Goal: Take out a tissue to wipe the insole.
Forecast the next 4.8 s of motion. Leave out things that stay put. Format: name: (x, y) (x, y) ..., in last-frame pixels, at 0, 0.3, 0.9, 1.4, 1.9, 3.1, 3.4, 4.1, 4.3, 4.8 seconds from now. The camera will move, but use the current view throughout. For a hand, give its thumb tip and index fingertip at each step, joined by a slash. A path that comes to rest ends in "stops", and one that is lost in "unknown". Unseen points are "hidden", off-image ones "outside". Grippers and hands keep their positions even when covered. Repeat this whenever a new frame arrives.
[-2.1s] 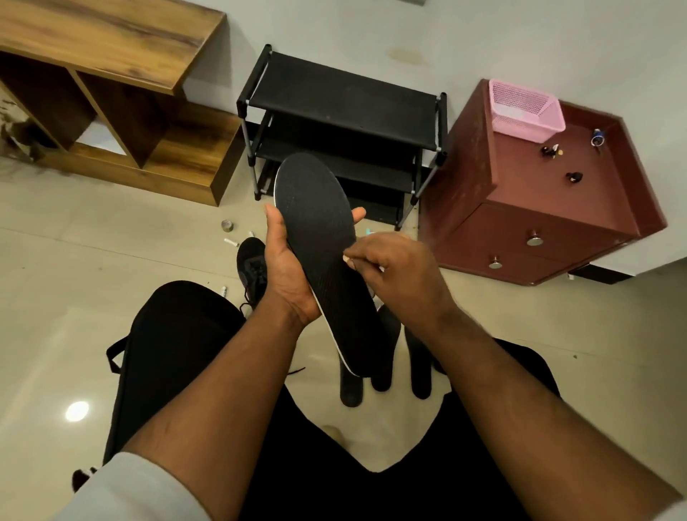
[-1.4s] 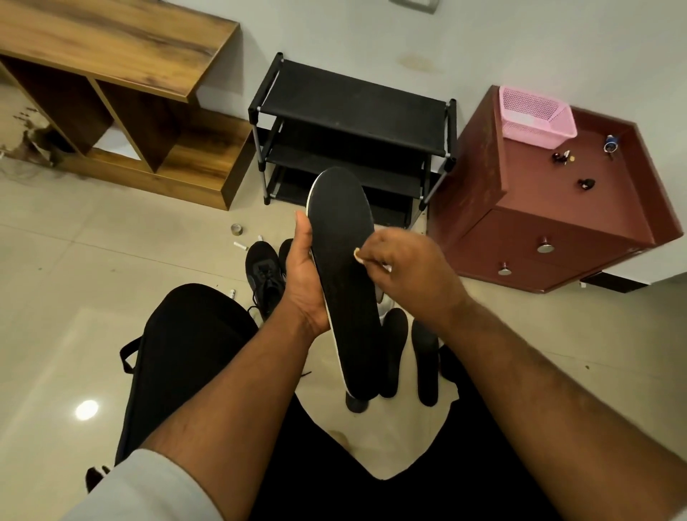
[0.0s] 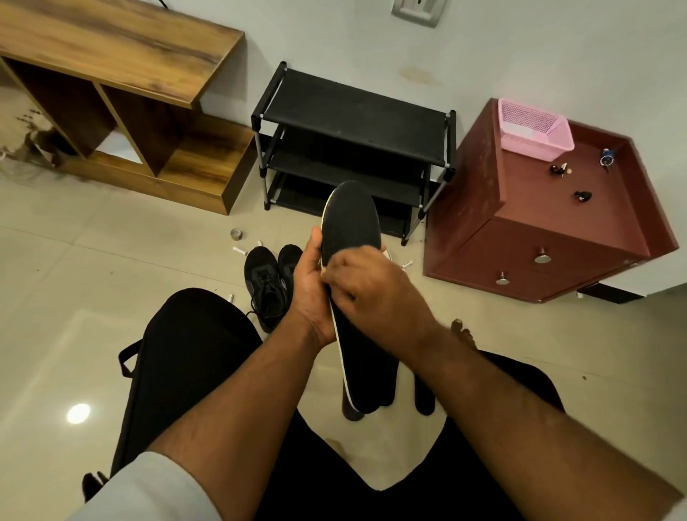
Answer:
black insole with white edge: (356, 295) (358, 310) (360, 317) (350, 314) (345, 301) (351, 305) (347, 303) (348, 311) stops
small folded white tissue: (324, 273) (331, 257) (344, 227) (354, 228) (364, 272) (371, 200) (363, 197) (337, 208) (337, 206) (331, 215)
left hand: (322, 228)/(375, 245) (334, 241)/(382, 252) (335, 243)/(386, 259) (342, 239)/(383, 256) (310, 228)/(363, 240) (327, 222)/(390, 247) (344, 226)/(390, 242) (332, 225)/(382, 241) (325, 225)/(378, 234) (328, 224)/(378, 232)
right hand: (332, 281)/(328, 282) (341, 244)/(338, 246) (352, 223)/(344, 222) (364, 235)/(356, 232) (371, 276)/(364, 272) (379, 196)/(370, 192) (370, 191)/(362, 187) (347, 212)/(338, 209) (348, 212)/(339, 209) (341, 220)/(333, 216)

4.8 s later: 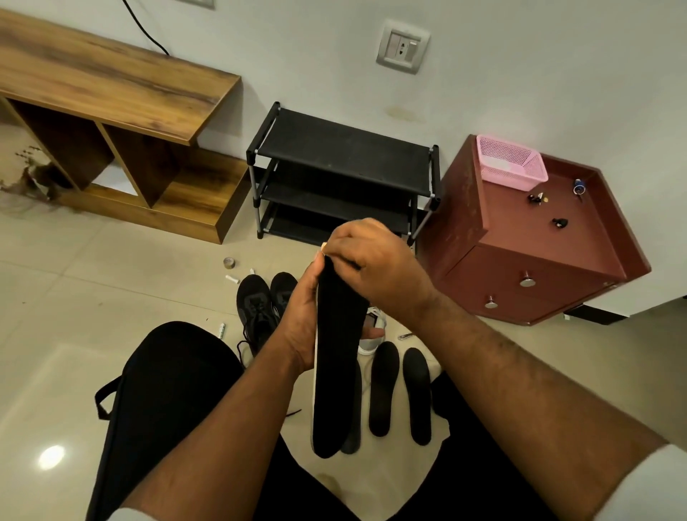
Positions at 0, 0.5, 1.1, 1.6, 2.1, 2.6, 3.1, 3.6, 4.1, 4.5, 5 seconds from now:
black insole with white edge: (339, 341) (339, 333) (342, 327) (340, 329) (340, 328) (335, 330) (332, 333) (337, 335) (333, 332) (334, 325) (334, 317)
small folded white tissue: (324, 247) (343, 221) (360, 229) (348, 233) (330, 253) (325, 246) (326, 267) (335, 288) (339, 316) (352, 279) (356, 266)
left hand: (322, 256)/(369, 262) (324, 246)/(374, 266) (311, 252)/(363, 259) (306, 255)/(355, 259) (294, 250)/(351, 257) (294, 256)/(341, 260) (296, 258)/(344, 261) (299, 256)/(353, 266) (299, 258)/(343, 268) (294, 254)/(340, 259) (290, 254)/(340, 254)
right hand: (334, 252)/(326, 249) (348, 226)/(341, 222) (362, 226)/(355, 224) (349, 228)/(343, 227) (329, 249)/(324, 248) (321, 235)/(318, 240) (323, 271)/(313, 256) (330, 291)/(317, 279) (334, 316)/(321, 306) (346, 280)/(338, 269) (342, 266)/(342, 266)

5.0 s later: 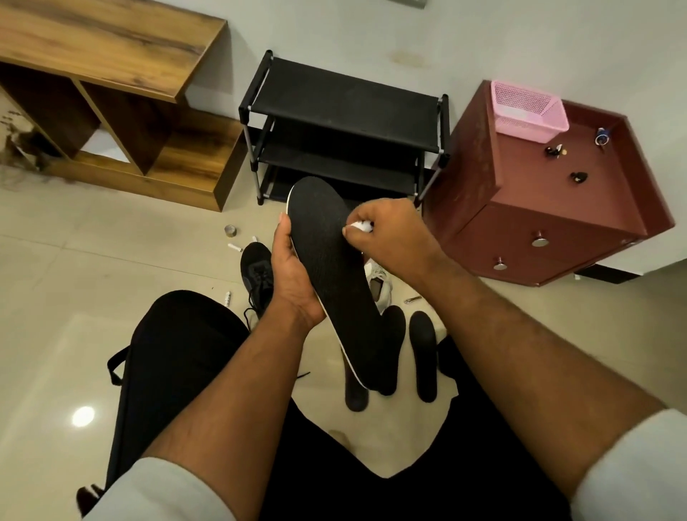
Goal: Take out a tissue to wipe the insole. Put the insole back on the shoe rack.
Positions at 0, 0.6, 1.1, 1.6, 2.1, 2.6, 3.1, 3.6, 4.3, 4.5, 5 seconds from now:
black insole with white edge: (338, 281) (324, 266) (329, 243) (344, 255) (320, 247) (314, 245) (327, 250) (328, 334) (332, 336) (358, 316) (358, 316)
small folded white tissue: (360, 227) (368, 279) (360, 251) (347, 230) (343, 276) (361, 324) (364, 315) (355, 334) (352, 323) (380, 294) (525, 142)
left hand: (288, 216)/(343, 215) (276, 212)/(339, 216) (295, 218)/(357, 229) (318, 220)/(368, 228) (288, 220)/(350, 228) (279, 220)/(343, 232) (306, 244)/(328, 250) (321, 346)/(318, 346) (324, 344)/(308, 346) (352, 304)/(340, 297) (488, 159)/(482, 157)
right hand: (345, 228)/(345, 228) (365, 270)/(364, 268) (354, 242)/(349, 240) (335, 230)/(329, 226) (332, 280)/(324, 272) (354, 325)/(348, 320) (355, 318)/(350, 312) (350, 334)/(348, 334) (351, 322)/(347, 322) (379, 294)/(374, 292) (523, 143)/(520, 137)

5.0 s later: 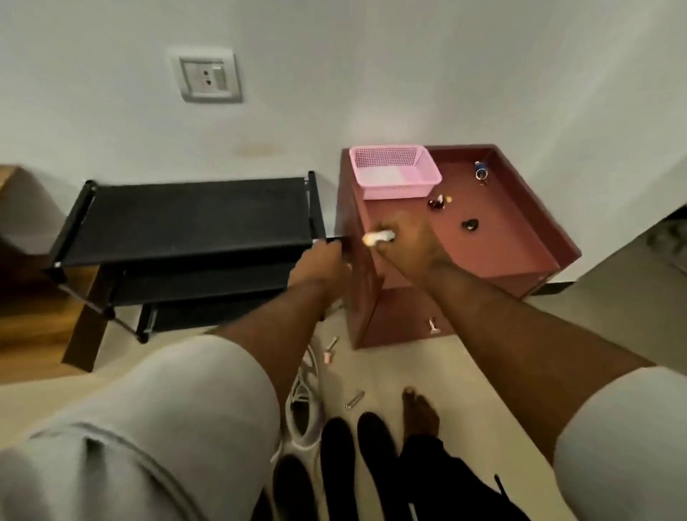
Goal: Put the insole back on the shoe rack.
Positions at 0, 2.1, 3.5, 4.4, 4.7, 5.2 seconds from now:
black insole with white edge: (261, 507) outside (127, 387) (139, 275) (142, 269) (141, 278)
worn dark grey insole: (294, 491) (297, 514) (193, 362) (176, 271) (175, 273) (174, 276)
left hand: (347, 264)/(343, 258) outside (127, 405)/(112, 388) (127, 280)/(118, 273) (130, 274)/(121, 270) (229, 362)/(233, 353)
right hand: (375, 240)/(372, 232) (306, 520)/outside (191, 378)/(193, 364) (179, 282)/(190, 266) unknown

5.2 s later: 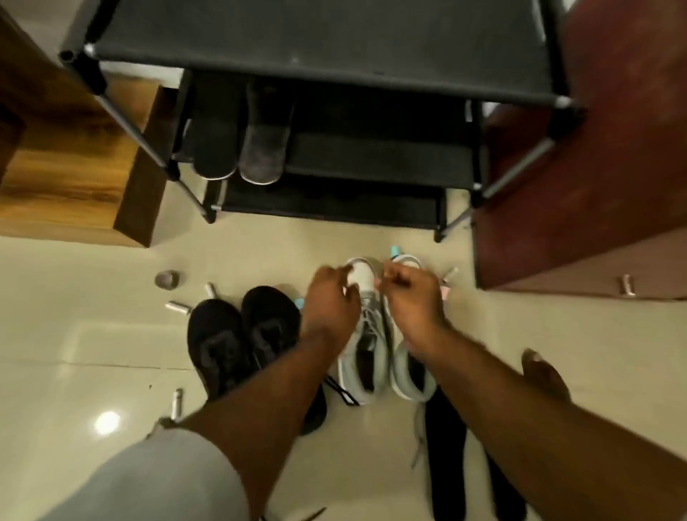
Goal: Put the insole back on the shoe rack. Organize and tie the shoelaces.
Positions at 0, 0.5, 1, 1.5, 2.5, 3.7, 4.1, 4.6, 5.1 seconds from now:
black insole: (445, 457) (451, 440) (465, 436) (479, 410) (359, 130) (363, 178) hidden hidden hidden
black insole: (507, 491) (522, 444) (510, 445) outside (409, 142) (409, 182) hidden hidden hidden
white and grey laced sneaker: (408, 349) (408, 349) (408, 349) (408, 349) (408, 349) (419, 328) (414, 422) (397, 431) (413, 431)
left hand: (351, 285)/(352, 271) (459, 473)/(437, 463) (473, 481)/(462, 485) (476, 486)/(442, 408) (356, 163)/(347, 140) (413, 354)/(412, 347) (406, 453)/(401, 449) (329, 414)/(337, 438) (299, 462)/(271, 485)
right hand: (376, 284)/(377, 271) (508, 475)/(514, 463) (501, 490)/(507, 487) (592, 472)/(591, 460) (397, 168)/(409, 157) (432, 366)/(427, 352) (432, 459)/(427, 451) (482, 448)/(491, 453) (434, 441)/(444, 425)

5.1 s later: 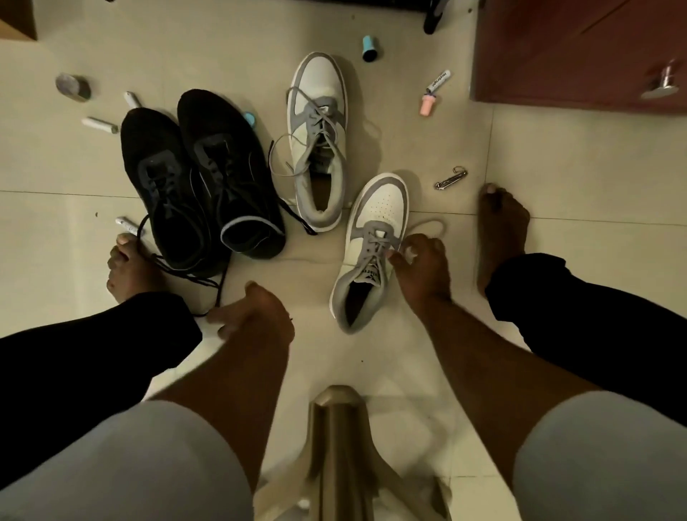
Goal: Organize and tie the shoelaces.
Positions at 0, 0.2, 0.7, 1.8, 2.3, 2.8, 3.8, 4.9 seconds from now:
white and grey laced sneaker: (370, 249) (371, 248) (365, 250) (405, 359) (395, 306) (377, 271) (370, 252) (381, 257)
left hand: (253, 276)/(233, 297) (341, 267)/(346, 243) (332, 273)/(336, 276) (414, 445)/(421, 439) (399, 330)/(407, 315) (379, 258)/(386, 254) (331, 274)/(338, 279) (360, 299)/(348, 289)
right hand: (389, 255)/(402, 241) (369, 270)/(376, 259) (373, 269)/(386, 270) (399, 390)/(385, 402) (459, 363)/(442, 404) (369, 346)/(364, 352) (376, 273)/(376, 261) (360, 314)/(367, 309)

